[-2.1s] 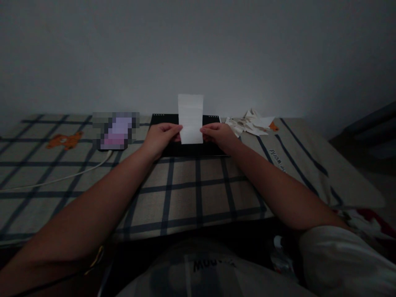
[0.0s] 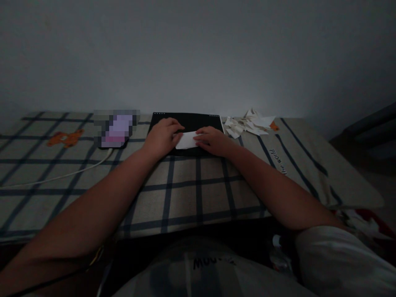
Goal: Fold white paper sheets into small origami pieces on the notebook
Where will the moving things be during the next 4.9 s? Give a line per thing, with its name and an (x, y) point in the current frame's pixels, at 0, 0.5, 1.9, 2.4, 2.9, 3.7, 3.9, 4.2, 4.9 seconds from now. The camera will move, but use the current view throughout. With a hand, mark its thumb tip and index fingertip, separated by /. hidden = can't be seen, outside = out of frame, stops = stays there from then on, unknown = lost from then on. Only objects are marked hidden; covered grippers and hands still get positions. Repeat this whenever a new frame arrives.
left hand: (182, 135)/(185, 131) (189, 145)/(193, 139) (188, 145)/(183, 129) (189, 145)/(184, 135) (188, 141)/(190, 136) stops
right hand: (197, 143)/(192, 142) (199, 143)/(194, 138) (199, 143)/(199, 139) (204, 139)/(207, 141) (202, 139)/(201, 142) (196, 147)/(196, 150) (198, 144)/(194, 140) (199, 141)/(195, 134) (195, 156)/(190, 141)

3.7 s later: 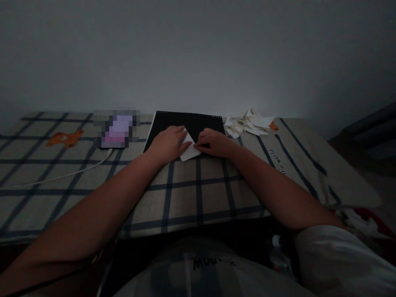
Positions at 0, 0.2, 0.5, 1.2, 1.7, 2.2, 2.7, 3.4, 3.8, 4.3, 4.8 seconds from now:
left hand: (189, 143)/(188, 134) (189, 143)/(186, 136) (189, 142)/(188, 134) (190, 143)/(188, 135) (192, 149)/(193, 138) (191, 149)/(194, 138) (192, 152)/(194, 141) (193, 148)/(195, 140) (189, 143)/(189, 137) stops
right hand: (196, 147)/(196, 150) (198, 144)/(194, 140) (199, 142)/(195, 134) (195, 156)/(190, 141) (197, 143)/(195, 145) (196, 138)/(193, 141) (198, 138)/(196, 142) (199, 138)/(198, 142) (197, 140)/(196, 145) (196, 143)/(196, 146) (199, 151)/(198, 154)

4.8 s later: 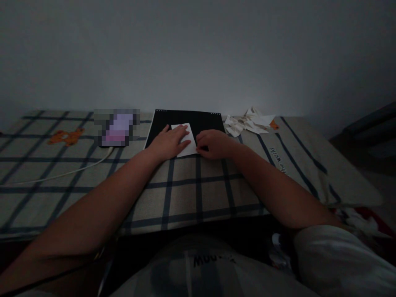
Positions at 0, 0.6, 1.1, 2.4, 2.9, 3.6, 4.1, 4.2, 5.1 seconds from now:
white paper sheet: (185, 139) (185, 138) (188, 138) (189, 122) (190, 126) (191, 126) (190, 124) (190, 124) (194, 124)
left hand: (189, 141)/(189, 133) (186, 138)/(188, 132) (189, 136)/(189, 125) (195, 148)/(196, 131) (191, 144)/(193, 142) (187, 140)/(190, 139) (189, 142)/(189, 140) (188, 141)/(189, 141) (189, 134)/(188, 133)
right hand: (199, 150)/(198, 152) (190, 153)/(188, 149) (192, 147)/(191, 146) (206, 130)/(205, 126) (196, 143)/(193, 136) (195, 147)/(190, 145) (198, 145)/(196, 142) (198, 144)/(196, 142) (202, 133)/(196, 131)

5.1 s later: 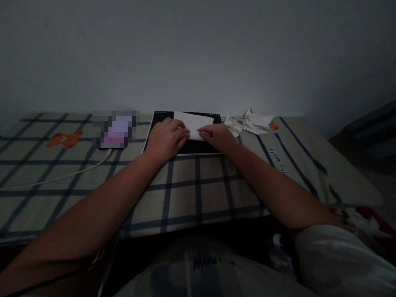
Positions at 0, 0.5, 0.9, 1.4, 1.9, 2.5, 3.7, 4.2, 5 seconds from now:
white paper sheet: (193, 125) (194, 125) (191, 131) (191, 134) (193, 137) stops
left hand: (188, 135)/(187, 134) (193, 144)/(190, 137) (190, 139)/(184, 142) (184, 138)/(183, 136) (184, 140)/(187, 134) (186, 142)/(188, 134) (188, 149)/(187, 133) (187, 149)/(187, 133) (187, 145)/(189, 134)
right hand: (201, 134)/(195, 132) (199, 134)/(196, 135) (198, 136)/(199, 141) (201, 138)/(193, 137) (199, 142)/(194, 142) (199, 144)/(191, 140) (198, 144)/(191, 140) (195, 146)/(186, 143) (195, 147)/(186, 142)

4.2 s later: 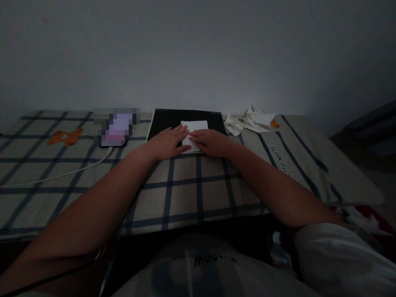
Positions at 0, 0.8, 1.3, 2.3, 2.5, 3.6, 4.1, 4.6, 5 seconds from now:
left hand: (188, 147)/(188, 132) (188, 143)/(189, 132) (184, 132)/(188, 131) (186, 149)/(188, 130) (187, 151)/(188, 130) (185, 145)/(188, 131) (185, 138)/(189, 131) stops

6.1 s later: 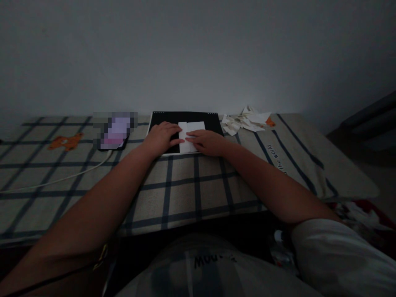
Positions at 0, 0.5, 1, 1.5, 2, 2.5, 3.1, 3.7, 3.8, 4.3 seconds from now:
left hand: (184, 140)/(183, 132) (183, 139)/(181, 126) (182, 139)/(182, 130) (181, 141)/(182, 132) (185, 148)/(183, 131) (179, 139)/(184, 132) (181, 140)/(182, 134) (169, 129)/(172, 124) (170, 130)/(174, 129) (178, 136)/(180, 127)
right hand: (193, 145)/(183, 140) (193, 145)/(184, 140) (194, 145)/(184, 140) (194, 145)/(184, 140) (194, 145)/(185, 140) (195, 144)/(188, 140) (196, 149)/(190, 145) (197, 149)/(190, 146) stops

